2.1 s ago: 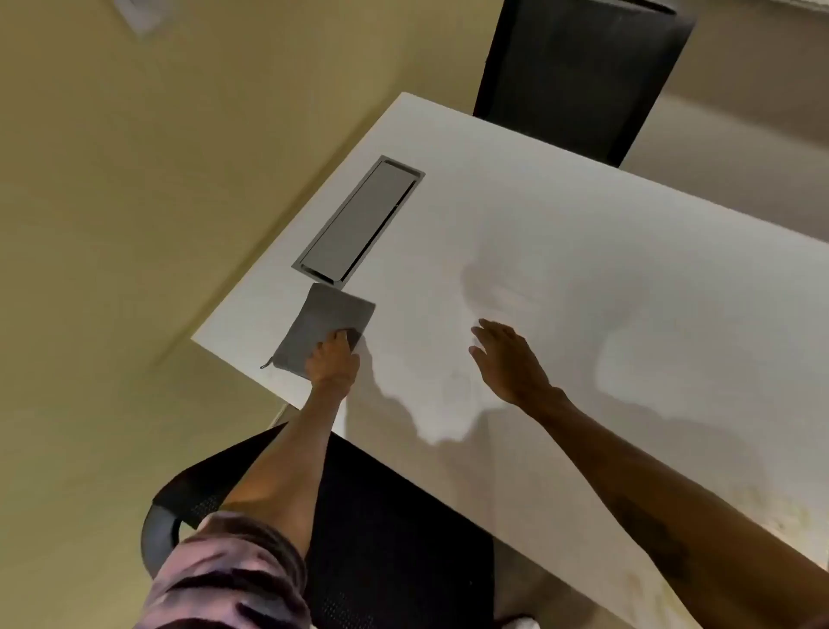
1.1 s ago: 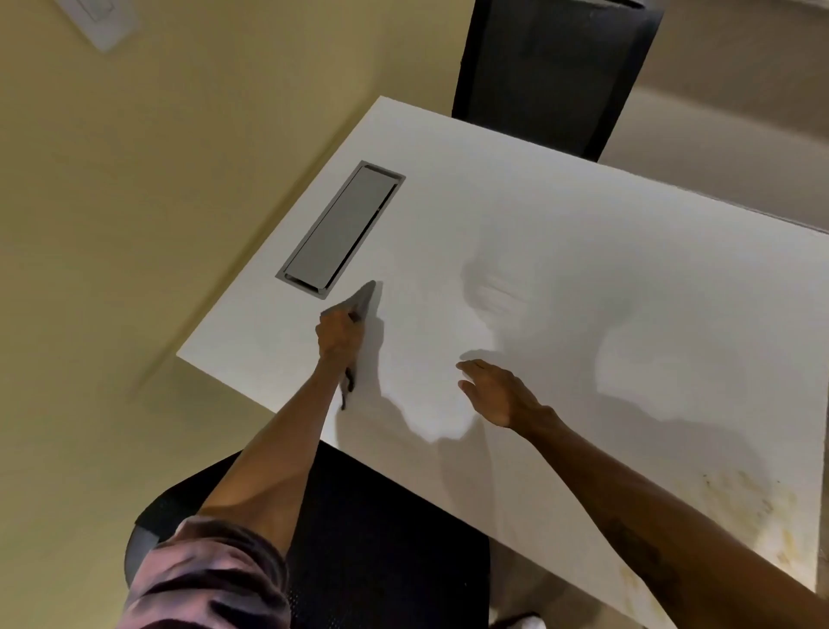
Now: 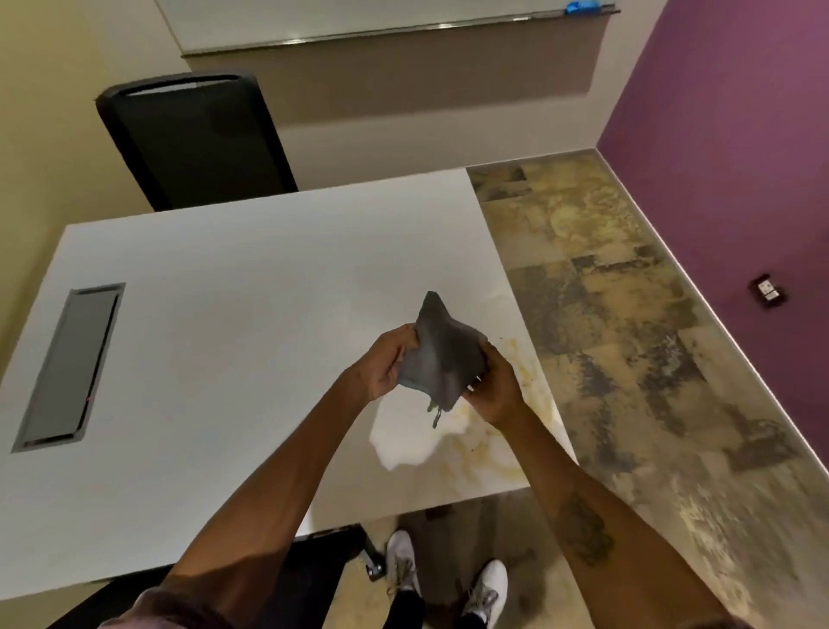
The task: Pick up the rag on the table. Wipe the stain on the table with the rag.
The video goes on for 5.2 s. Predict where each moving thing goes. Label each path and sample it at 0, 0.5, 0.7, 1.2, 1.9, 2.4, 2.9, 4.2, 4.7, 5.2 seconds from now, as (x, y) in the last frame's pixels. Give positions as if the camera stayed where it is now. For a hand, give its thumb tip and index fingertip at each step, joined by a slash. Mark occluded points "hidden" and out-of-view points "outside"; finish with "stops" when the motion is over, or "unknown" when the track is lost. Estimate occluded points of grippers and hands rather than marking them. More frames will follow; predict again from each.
gray rag: (443, 355) (533, 449) (587, 490) (547, 466) (552, 439) (549, 423) (532, 351) (526, 418) (514, 466) (505, 423)
left hand: (423, 346)/(432, 343) (492, 425)/(495, 416) (472, 424)/(476, 419) (416, 405)/(408, 394) (415, 397)/(407, 371) (410, 399)/(401, 374) (410, 393)/(402, 372) (406, 395)/(394, 373) (402, 414)/(395, 388) (399, 411)/(390, 386)
right hand: (485, 344)/(467, 343) (562, 428)/(556, 419) (606, 461)/(621, 455) (550, 450)/(550, 449) (540, 417)/(569, 403) (538, 403)/(565, 389) (512, 337)/(531, 316) (502, 410)/(497, 384) (507, 437)/(535, 427) (500, 397)/(529, 394)

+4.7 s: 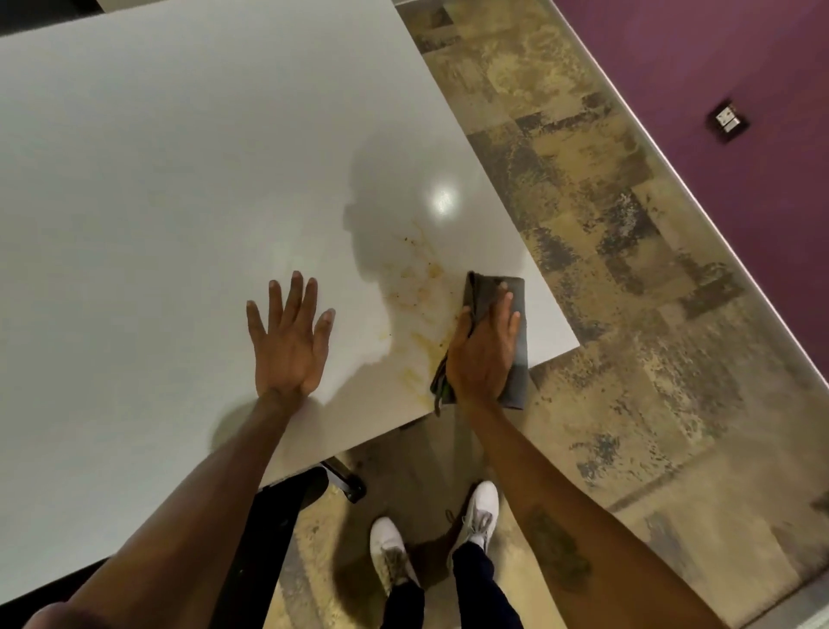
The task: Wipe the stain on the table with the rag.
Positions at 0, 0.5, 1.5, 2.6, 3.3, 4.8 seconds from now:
gray rag: (487, 342) (469, 296) (419, 196) (428, 340) (412, 327) (370, 383)
left hand: (322, 311)/(307, 282) (320, 311)/(300, 281) (313, 308)/(298, 279) (293, 346)/(283, 315) (259, 348)/(230, 326) (257, 345)/(232, 319)
right hand: (471, 311)/(505, 291) (453, 261)/(491, 250) (384, 182)/(395, 152) (395, 331)/(390, 296) (392, 294)/(427, 276) (343, 401)/(323, 362)

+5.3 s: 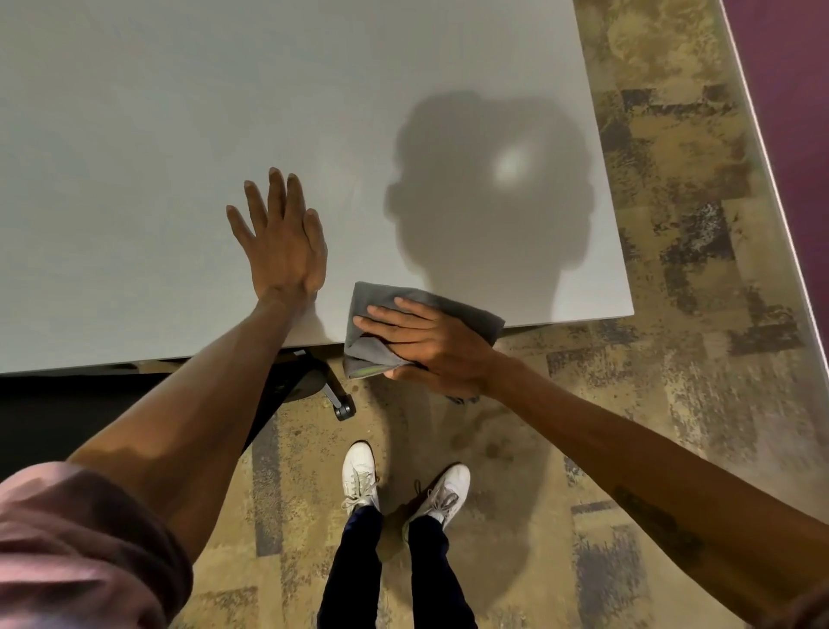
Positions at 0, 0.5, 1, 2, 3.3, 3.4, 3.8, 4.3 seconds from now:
gray rag: (417, 335) (417, 328) (508, 320) (670, 322) (586, 134) (582, 129) (565, 133) (544, 243)
left hand: (307, 212)/(289, 180) (302, 215)/(284, 187) (304, 212)/(288, 195) (318, 215)/(291, 205) (323, 205)/(291, 185) (323, 206)/(291, 184) (315, 206)/(286, 183) (316, 206)/(287, 185)
right hand: (386, 368)/(367, 331) (379, 357)/(368, 345) (480, 345)/(465, 341) (701, 303)/(689, 287) (604, 103)/(600, 81) (596, 96)/(591, 76) (546, 107)/(536, 76) (520, 223)/(505, 196)

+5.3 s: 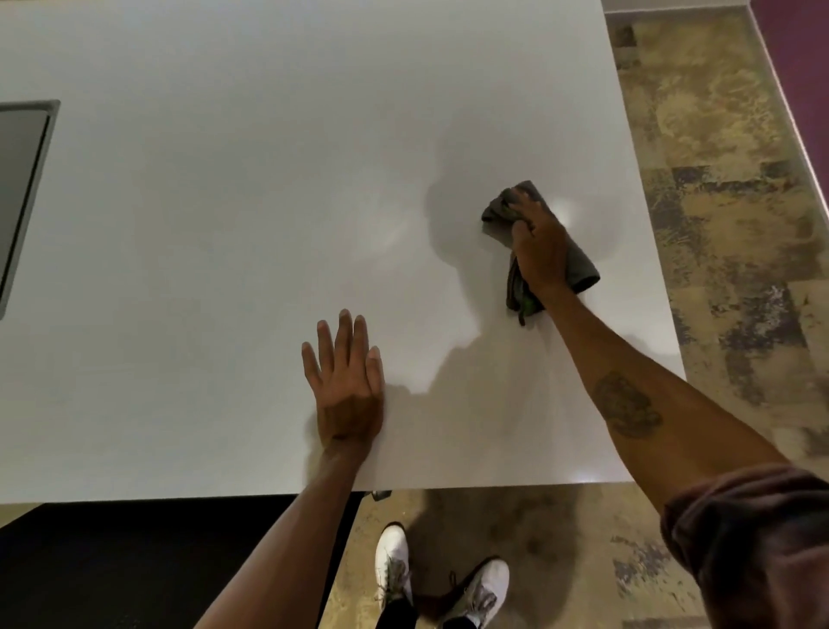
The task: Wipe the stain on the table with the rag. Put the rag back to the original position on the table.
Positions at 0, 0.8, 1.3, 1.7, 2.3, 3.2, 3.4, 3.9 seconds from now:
gray rag: (539, 250) (442, 448) (460, 528) (492, 566) (333, 559) outside outside outside
left hand: (366, 354)/(353, 324) (350, 354)/(354, 332) (387, 400)/(378, 426) (412, 434)/(405, 477) (212, 515)/(223, 507) outside outside outside
right hand: (521, 230)/(509, 203) (410, 442)/(385, 439) (448, 499)/(433, 454) (495, 515)/(475, 497) (315, 510)/(298, 501) outside outside outside

